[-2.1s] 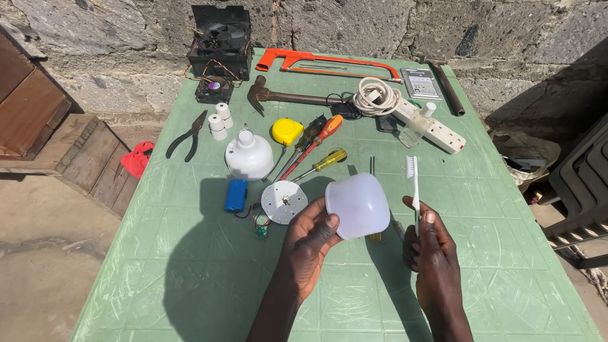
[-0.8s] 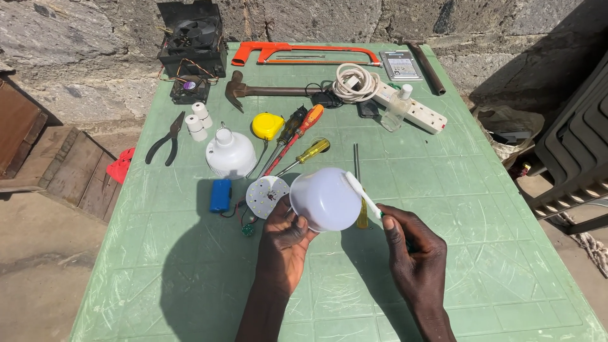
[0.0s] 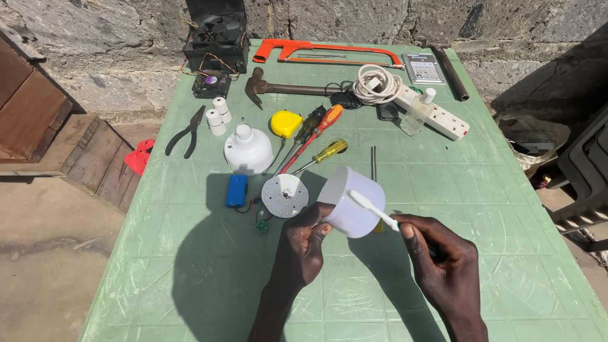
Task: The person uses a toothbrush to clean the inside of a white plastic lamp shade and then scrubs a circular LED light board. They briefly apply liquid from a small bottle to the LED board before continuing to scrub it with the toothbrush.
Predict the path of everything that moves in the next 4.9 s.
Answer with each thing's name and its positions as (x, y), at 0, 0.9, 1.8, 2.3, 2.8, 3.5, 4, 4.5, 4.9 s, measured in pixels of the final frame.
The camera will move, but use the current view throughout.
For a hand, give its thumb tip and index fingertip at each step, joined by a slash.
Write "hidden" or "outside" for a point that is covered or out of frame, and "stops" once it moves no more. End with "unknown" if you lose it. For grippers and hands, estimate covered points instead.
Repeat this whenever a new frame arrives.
translucent white plastic lamp shade: (351, 201) (351, 203) (179, 155) (186, 147) stops
white and green toothbrush: (391, 223) (377, 234) (415, 223) (431, 228) (435, 223) (432, 224) (431, 223) (369, 229) (343, 218)
round white LED board: (285, 196) (285, 196) (285, 196) (285, 196) (292, 181) (354, 239) (362, 244) (344, 237) (341, 229)
blue battery pack: (237, 190) (237, 190) (237, 190) (237, 190) (237, 190) (237, 190) (237, 190) (250, 167) (248, 167)
left hand: (325, 223)/(338, 216) (343, 213)/(343, 191) (188, 174)/(187, 168) (280, 211)/(272, 164) (300, 206)/(277, 158) (371, 267)/(342, 220) (385, 275)/(354, 231) (270, 178)/(246, 156) (260, 179)/(246, 154)
right hand: (405, 229)/(392, 220) (388, 242)/(378, 232) (431, 235)/(424, 225) (442, 237)/(435, 226) (447, 232)/(435, 225) (435, 232)/(423, 231) (433, 231)/(424, 231) (345, 269)/(381, 224) (328, 252)/(357, 215)

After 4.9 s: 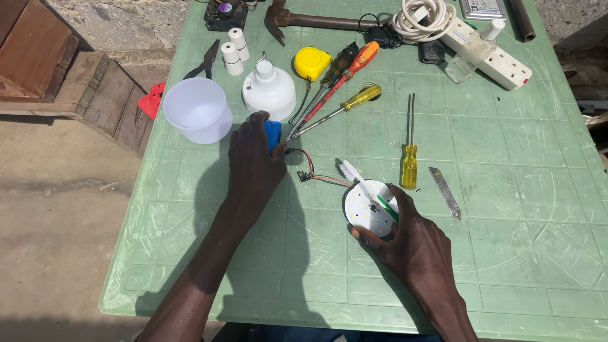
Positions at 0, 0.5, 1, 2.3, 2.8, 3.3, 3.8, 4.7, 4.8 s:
white and green toothbrush: (374, 196) (360, 206) (364, 199) (329, 200) (329, 197) (322, 195) (323, 197) stops
round white LED board: (371, 208) (361, 220) (367, 214) (371, 208) stops
blue battery pack: (272, 135) (289, 153) (305, 173) (315, 164) stops
yellow-handled screwdriver: (410, 143) (410, 143) (410, 143) (435, 136) (439, 147) stops
left hand: (282, 146)/(268, 117) (291, 170)/(290, 134) (302, 193)/(306, 160) (332, 181)/(343, 192) (334, 180)/(342, 189) (327, 177)/(337, 187) (331, 180)/(339, 189) stops
right hand: (356, 231)/(389, 193) (356, 254)/(371, 195) (361, 247)/(374, 186) (441, 168)/(448, 144) (412, 186)/(405, 179) (403, 180)/(393, 176) (404, 182)/(394, 178) (431, 210)/(428, 204) (432, 211)/(428, 206)

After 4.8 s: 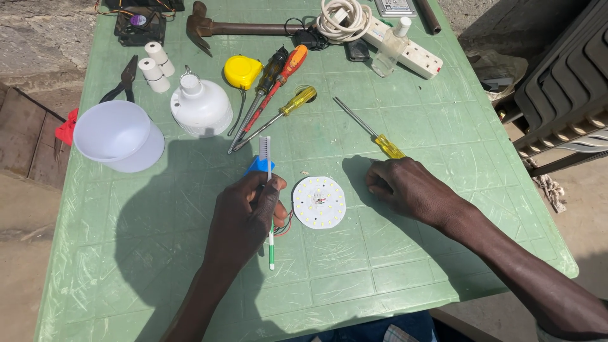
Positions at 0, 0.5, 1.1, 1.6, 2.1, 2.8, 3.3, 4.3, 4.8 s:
white and green toothbrush: (270, 202) (268, 201) (292, 187) (246, 205) (234, 203) (248, 200) (244, 201) (251, 199) (275, 181)
round white LED board: (319, 202) (319, 202) (318, 201) (291, 211) (278, 208) (294, 203) (294, 204) (293, 214) (314, 185)
metal utility knife blade: (380, 176) (380, 176) (380, 176) (380, 176) (380, 176) (378, 181) (373, 184) (352, 132) (294, 136)
left hand: (273, 182)/(283, 187) (276, 183)/(284, 193) (318, 225)/(300, 172) (277, 212)/(277, 211) (263, 211)/(267, 199) (278, 206)/(280, 193) (272, 204)/(278, 196) (287, 200)/(285, 192) (299, 169)/(298, 167)
right hand: (376, 193)/(372, 189) (425, 188)/(426, 189) (383, 186)/(377, 178) (380, 168)/(380, 158) (393, 189)/(394, 178) (385, 193)/(385, 185) (380, 193)/(379, 189) (359, 142)/(354, 134) (314, 152)/(309, 152)

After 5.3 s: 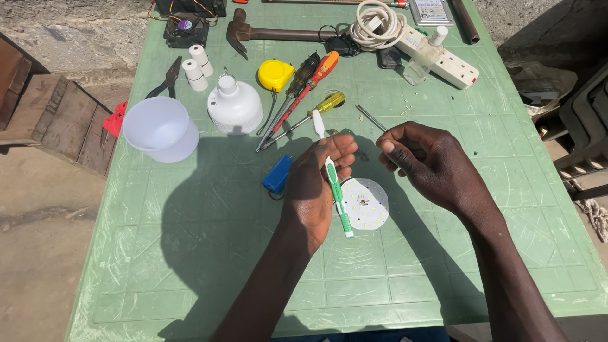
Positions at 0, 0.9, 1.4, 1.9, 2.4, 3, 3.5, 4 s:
white and green toothbrush: (333, 175) (424, 210) (404, 212) (394, 211) (428, 195) (413, 198) (398, 194) (384, 175)
left hand: (326, 145)/(349, 137) (362, 229)/(353, 169) (368, 226)/(355, 167) (369, 228)/(354, 167) (368, 227)/(352, 166) (370, 226)/(360, 172) (371, 225)/(363, 176) (372, 226)/(361, 177)
right hand: (386, 146)/(379, 148) (434, 218)/(425, 215) (416, 227)/(413, 216) (405, 223)/(401, 216) (437, 205)/(436, 199) (418, 211)/(420, 202) (381, 200)/(382, 192) (375, 196)/(373, 189)

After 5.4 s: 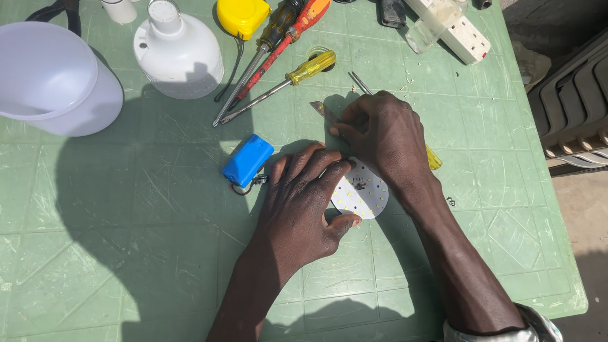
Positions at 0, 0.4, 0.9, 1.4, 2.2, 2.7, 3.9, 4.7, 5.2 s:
round white LED board: (359, 188) (358, 187) (359, 186) (359, 183) stops
metal utility knife blade: (331, 119) (328, 119) (328, 120) (409, 160) (376, 184) (370, 186) (377, 180) (459, 177) (403, 180)
left hand: (354, 221)/(347, 172) (353, 222)/(352, 171) (352, 220)/(352, 170) (353, 217)/(351, 168) (357, 209)/(354, 166) (356, 209)/(353, 166) (354, 212)/(352, 168) stops
right hand: (334, 132)/(345, 125) (339, 130)/(342, 121) (330, 126)/(342, 136) (420, 162)/(415, 154) (385, 184)/(383, 183) (383, 189)/(378, 188) (377, 179)/(385, 193) (418, 162)/(445, 191) (414, 173)/(399, 190)

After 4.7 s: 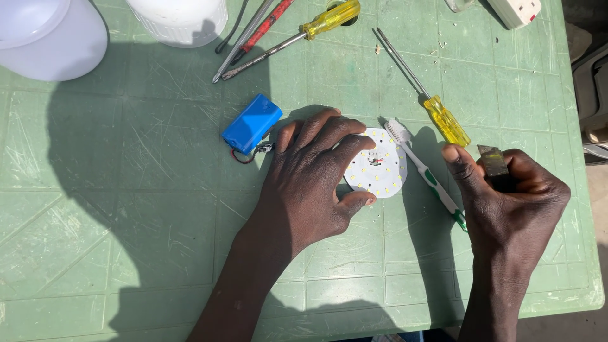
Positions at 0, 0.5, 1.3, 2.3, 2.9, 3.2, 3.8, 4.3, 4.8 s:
round white LED board: (374, 162) (376, 163) (397, 160) (385, 162) stops
metal utility knife blade: (496, 168) (429, 169) (406, 180) (389, 173) (396, 169) (407, 166) (411, 165) (394, 174) (409, 167)
left hand: (365, 202)/(369, 152) (368, 203)/(368, 149) (380, 164)/(401, 172) (368, 174)/(369, 159) stops
right hand: (446, 147)/(474, 183) (444, 161)/(421, 178) (412, 183)/(385, 190) (394, 189)/(403, 179) (393, 179)/(389, 151) (405, 173)/(396, 155) (416, 170)/(408, 152) (397, 187)/(405, 150) (412, 171)/(401, 151)

